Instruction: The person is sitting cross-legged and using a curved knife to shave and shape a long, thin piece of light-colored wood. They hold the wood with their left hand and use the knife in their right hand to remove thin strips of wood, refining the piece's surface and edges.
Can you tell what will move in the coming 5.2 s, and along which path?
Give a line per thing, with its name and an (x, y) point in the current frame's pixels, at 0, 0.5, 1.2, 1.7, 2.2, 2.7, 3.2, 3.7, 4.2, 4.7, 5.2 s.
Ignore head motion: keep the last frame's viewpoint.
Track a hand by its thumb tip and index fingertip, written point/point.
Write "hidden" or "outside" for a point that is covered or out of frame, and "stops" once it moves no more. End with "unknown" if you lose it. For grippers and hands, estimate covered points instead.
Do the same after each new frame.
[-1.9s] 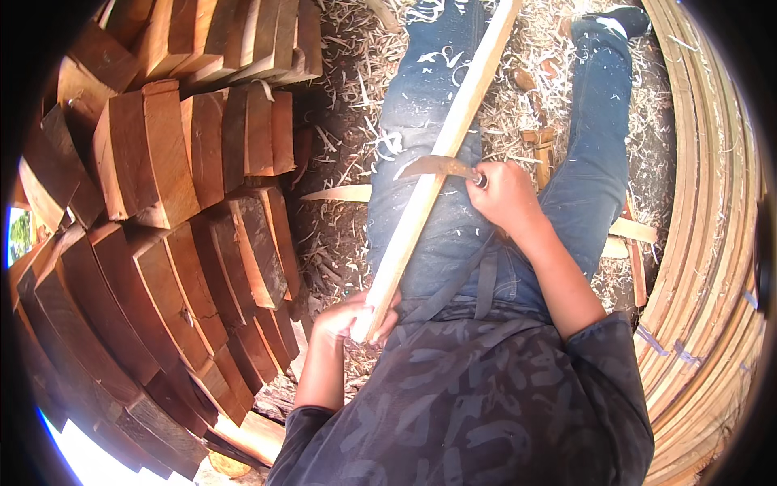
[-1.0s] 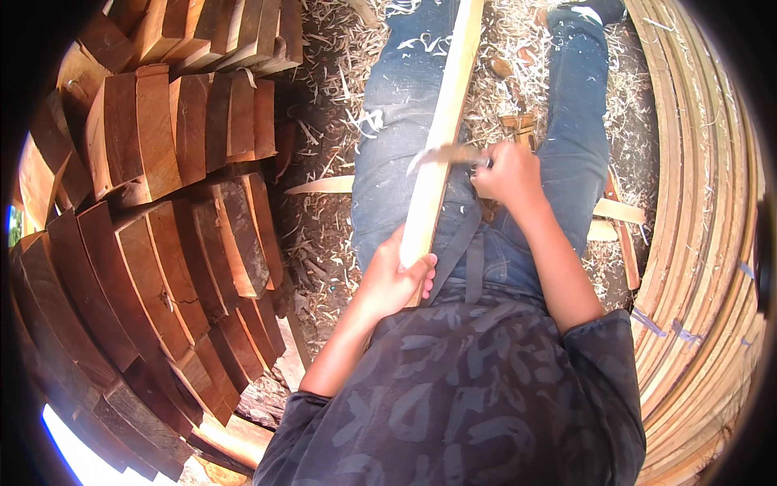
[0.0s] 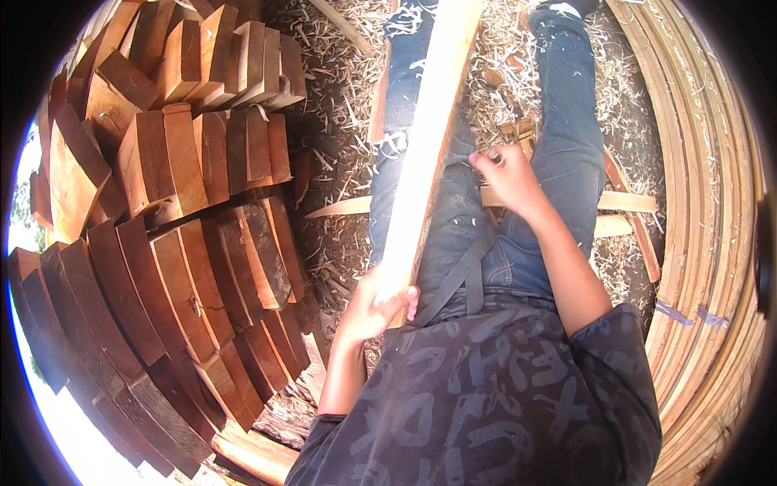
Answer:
long pale wooden slat: (431, 128) (421, 146) (423, 136) (426, 142) (427, 136) (425, 123) (427, 122) (417, 115) (421, 107) (421, 96) (411, 116)
curved knife: (483, 158) (439, 128) (442, 84) (433, 173) (465, 59) (437, 139) (514, 19) (420, 81) (503, 8) outside (445, 115)
left hand: (414, 289)/(415, 273) (425, 252)/(423, 239) (431, 248)/(426, 238) (431, 249)/(426, 239) (434, 247)/(424, 237) (434, 248)/(422, 243) (432, 249)/(422, 238) (427, 250)/(417, 242) (426, 252)/(416, 240) (422, 252)/(415, 234) (419, 248)/(415, 236)
right hand: (473, 152)/(482, 169) (471, 132)/(481, 127) (476, 96)/(487, 89) (471, 174)/(471, 164) (487, 81)/(503, 79) (470, 139)/(471, 133) (496, 44)/(508, 46) (461, 76)/(463, 70) (516, 31)/(527, 36) (489, 3)/(503, 14) (453, 143)/(467, 153)

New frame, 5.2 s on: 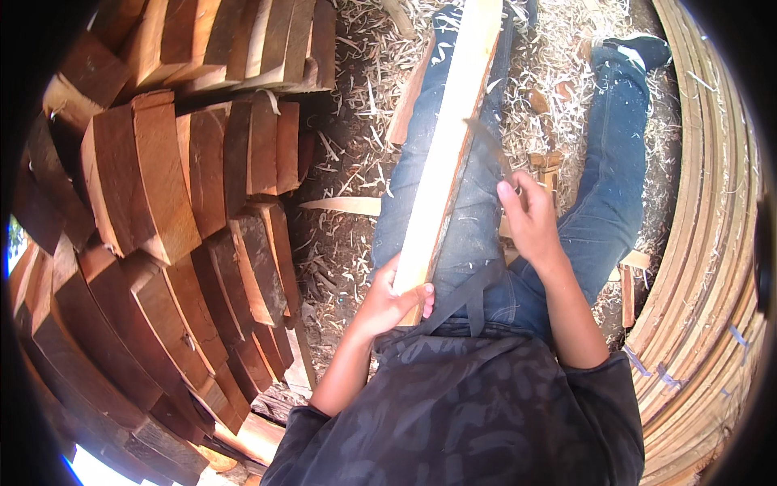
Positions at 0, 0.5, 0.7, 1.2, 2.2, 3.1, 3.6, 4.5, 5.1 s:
long pale wooden slat: (452, 134) (456, 153) (456, 162) (456, 164) (454, 171) (456, 180) (456, 175) (445, 185) (441, 173)
curved knife: (493, 148) (436, 253) (443, 244) (584, 108) (547, 123) (473, 216) (492, 184) (474, 137) (474, 101)
left hand: (432, 285)/(428, 268) (441, 313)/(440, 264) (441, 305)/(441, 261) (442, 309)/(444, 265) (452, 303)/(444, 271) (424, 297)/(415, 260) (425, 298)/(415, 257) (421, 297)/(413, 257) (415, 296)/(414, 259)
right hand: (496, 185)/(503, 195) (450, 269)/(487, 269) (453, 260)/(493, 254) (588, 126)/(600, 152) (555, 155)/(573, 175) (478, 232)/(523, 225) (495, 204)/(534, 207) (482, 167)/(527, 158) (478, 131)/(519, 127)

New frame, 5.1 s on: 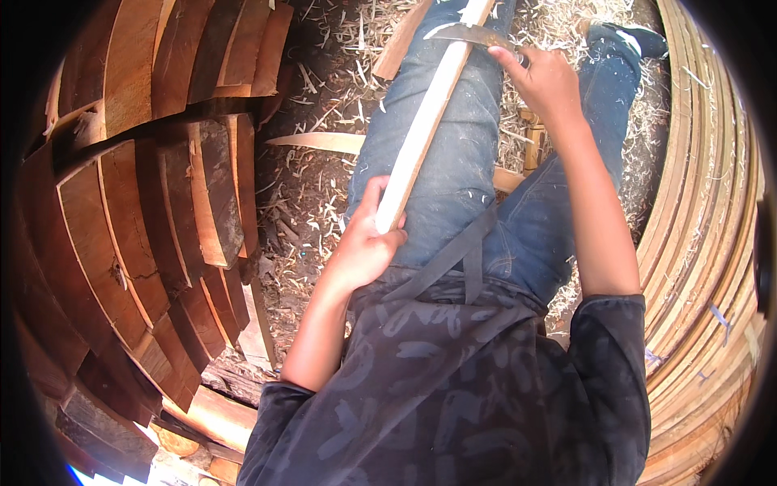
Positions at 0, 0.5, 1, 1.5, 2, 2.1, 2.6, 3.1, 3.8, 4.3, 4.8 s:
long pale wooden slat: (437, 100) (433, 107) (439, 95) (437, 100) (449, 98) (451, 103) (449, 109) (446, 123) (441, 125) stops
curved knife: (478, 35) (446, 81) (511, 3) (470, 75) (536, 101) (540, 123) (473, 162) (458, 186) (551, 105) (463, 165) (572, 83)
left hand: (398, 236)/(398, 192) (394, 238)/(397, 192) (393, 239)/(396, 194) (393, 237)/(390, 185) (400, 222)/(368, 193) (394, 226)/(361, 196) (419, 228)/(372, 204) (416, 237)/(379, 204) (418, 232)/(379, 203) (420, 227)/(378, 199) (422, 226)/(380, 200)
right hand: (482, 60)/(520, 70) (467, 82)/(509, 70) (502, 32)/(533, 48) (498, 58)/(535, 72) (532, 124)/(536, 152) (535, 146)/(535, 171) (480, 180)/(508, 192) (462, 201)/(502, 204) (549, 128)/(569, 155) (464, 180)/(511, 181) (557, 108)/(570, 134)

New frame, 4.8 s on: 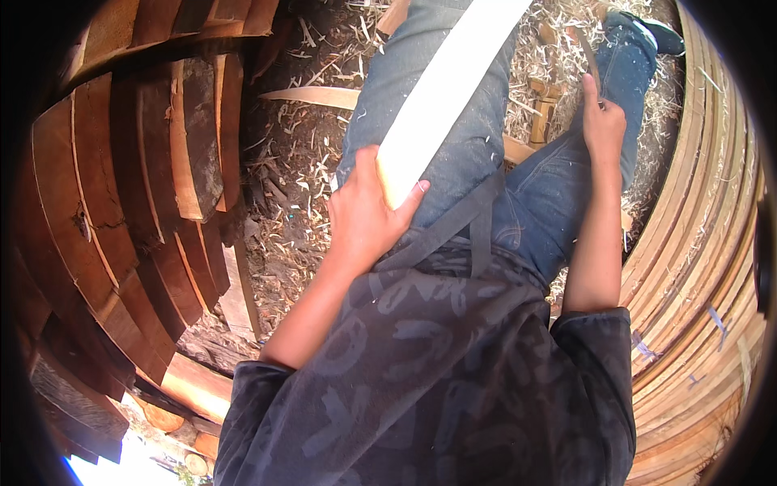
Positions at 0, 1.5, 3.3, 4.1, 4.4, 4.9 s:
long pale wooden slat: (449, 80) (433, 82) (431, 89) (429, 84) stops
curved knife: (589, 56) (581, 52) (474, 122) (478, 99) (595, 47) (483, 91)
left hand: (422, 182)/(377, 152) (409, 181)/(379, 150) (409, 182)/(382, 152) (403, 178)/(377, 151) (405, 179)/(376, 151) (409, 176)/(376, 147)
right hand: (573, 78)/(583, 108) (578, 92)/(585, 106) (504, 158)/(512, 150) (505, 123)/(517, 117) (591, 77)/(595, 81) (513, 116)/(529, 110)

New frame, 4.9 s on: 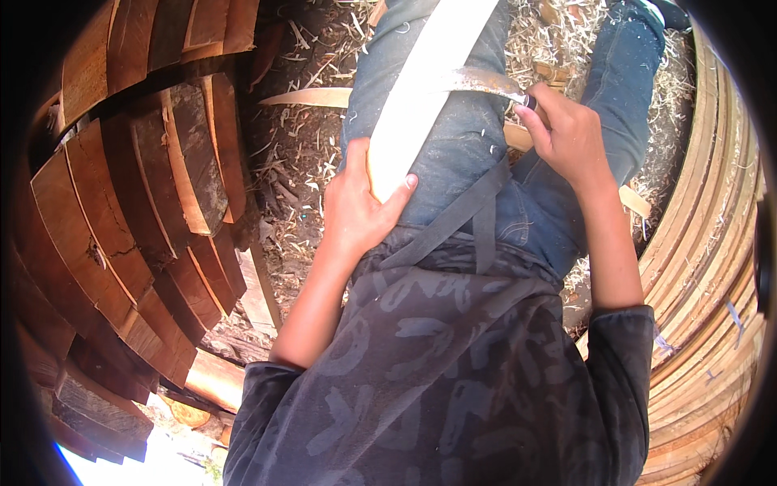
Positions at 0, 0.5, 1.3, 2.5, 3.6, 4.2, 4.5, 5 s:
long pale wooden slat: (426, 73) (436, 69) (432, 66) (423, 49) (427, 53) (432, 43) (451, 16) outside
curved knife: (483, 81) (612, 25) (606, 9) (444, 73) (448, 40) (454, 50) (462, 34) (467, 26)
left hand: (412, 176)/(377, 148) (415, 176)/(380, 146) (416, 173)/(376, 146) (379, 162)/(378, 150) (381, 164)/(380, 147) (381, 159)/(379, 155) (379, 158)/(380, 154) (385, 148)/(389, 148)
right hand: (517, 107)/(534, 99) (625, 63)/(625, 67) (605, 21)/(613, 29) (487, 114)/(502, 104) (496, 74)/(512, 63) (516, 49)/(529, 41) (521, 50)/(530, 39) (514, 48)/(522, 35)

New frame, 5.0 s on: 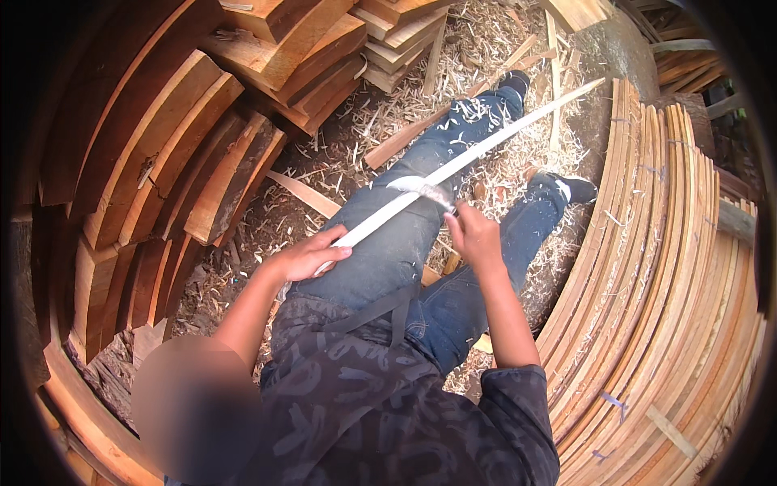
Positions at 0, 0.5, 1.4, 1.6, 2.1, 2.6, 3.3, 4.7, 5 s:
long pale wooden slat: (452, 168) (455, 165) (466, 152) (472, 157) (477, 153) (470, 151) (478, 153) (483, 228) (535, 204)
curved knife: (427, 190) (472, 164) (450, 174) (516, 148) (530, 144) (532, 132) (551, 140) (582, 208) (572, 222)
left hand: (352, 249)/(348, 252) (354, 247)/(348, 251) (348, 240)/(343, 245) (355, 245)/(347, 248) (346, 240)/(344, 245) (341, 234)/(340, 244) (339, 229)/(339, 243) (277, 334)/(284, 323) (328, 335)/(332, 327)
right hand: (450, 212)/(457, 205) (477, 194)/(484, 195) (488, 177)/(492, 180) (515, 168)/(514, 177) (527, 162)/(531, 170) (533, 152)/(540, 161) (548, 165)/(551, 169) (543, 196)/(535, 203) (548, 251)/(520, 254)

